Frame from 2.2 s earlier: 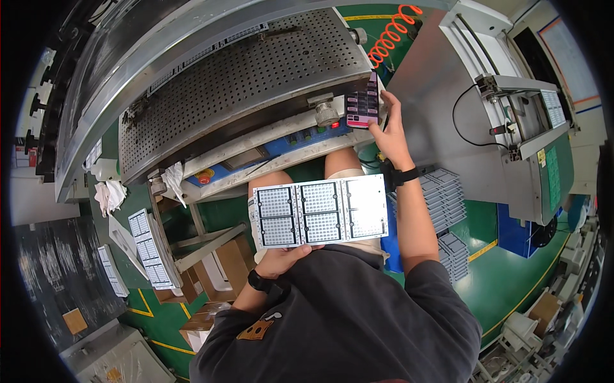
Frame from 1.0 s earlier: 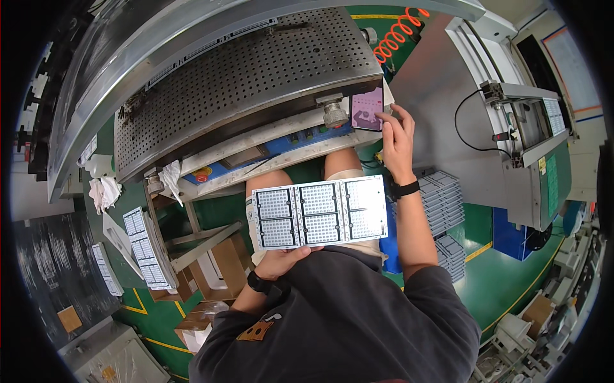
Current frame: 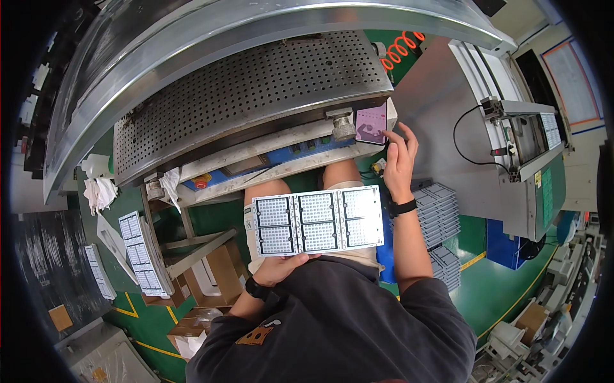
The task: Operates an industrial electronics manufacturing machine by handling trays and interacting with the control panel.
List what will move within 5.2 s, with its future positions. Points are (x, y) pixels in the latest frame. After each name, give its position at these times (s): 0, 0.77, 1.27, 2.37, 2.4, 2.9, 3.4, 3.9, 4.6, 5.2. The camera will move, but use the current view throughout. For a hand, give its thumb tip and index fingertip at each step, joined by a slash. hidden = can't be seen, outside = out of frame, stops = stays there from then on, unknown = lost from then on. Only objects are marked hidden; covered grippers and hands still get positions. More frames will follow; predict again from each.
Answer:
right hand: (393, 143)/(386, 134) (373, 141)/(372, 129) (375, 137)/(377, 122) (381, 141)/(374, 130) (378, 140)/(372, 129) (390, 143)/(384, 130) (373, 134)/(369, 121) (379, 149)/(373, 140) (375, 145)/(372, 132) (371, 135)/(370, 121)

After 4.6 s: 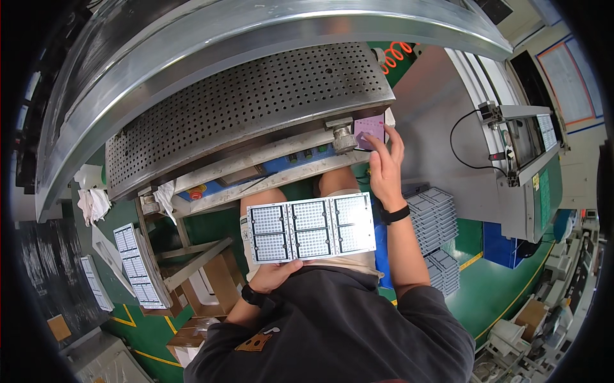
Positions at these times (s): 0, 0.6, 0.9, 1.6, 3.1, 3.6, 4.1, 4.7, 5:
right hand: (372, 152)/(369, 139) (369, 143)/(367, 128) (390, 151)/(386, 138) (376, 149)/(373, 136) (371, 144)/(369, 130) (386, 139)/(386, 124) stops

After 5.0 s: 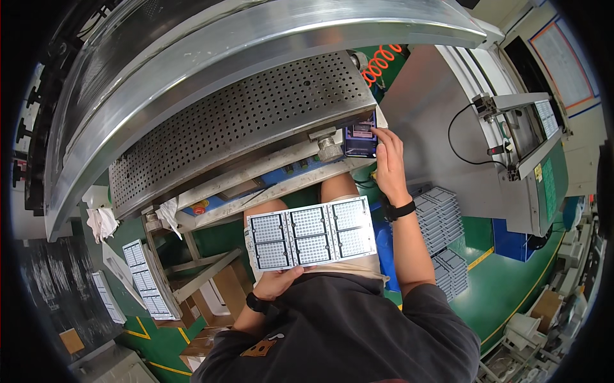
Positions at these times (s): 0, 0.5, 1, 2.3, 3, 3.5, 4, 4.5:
white tray panel with six black-outlined grids: (311, 235) (311, 233) (310, 235) (311, 234) (310, 236) (308, 237) (300, 241) (293, 239)
smartphone: (360, 137) (360, 137) (360, 137) (360, 137) (360, 137) (360, 137) (361, 127) (365, 120)
left hand: (300, 270)/(302, 249) (300, 269)/(302, 247) (300, 269)/(302, 250) (300, 271)/(302, 249) (301, 270)/(302, 249) (299, 272)/(300, 251) (290, 279)/(291, 256) (288, 280)/(288, 257)
right hand: (380, 146)/(376, 131) (385, 146)/(383, 131) (376, 146)/(370, 136) (375, 148)/(374, 136) (380, 147)/(378, 133) (382, 145)/(381, 130) (347, 137)/(382, 119) (350, 130)/(382, 108)

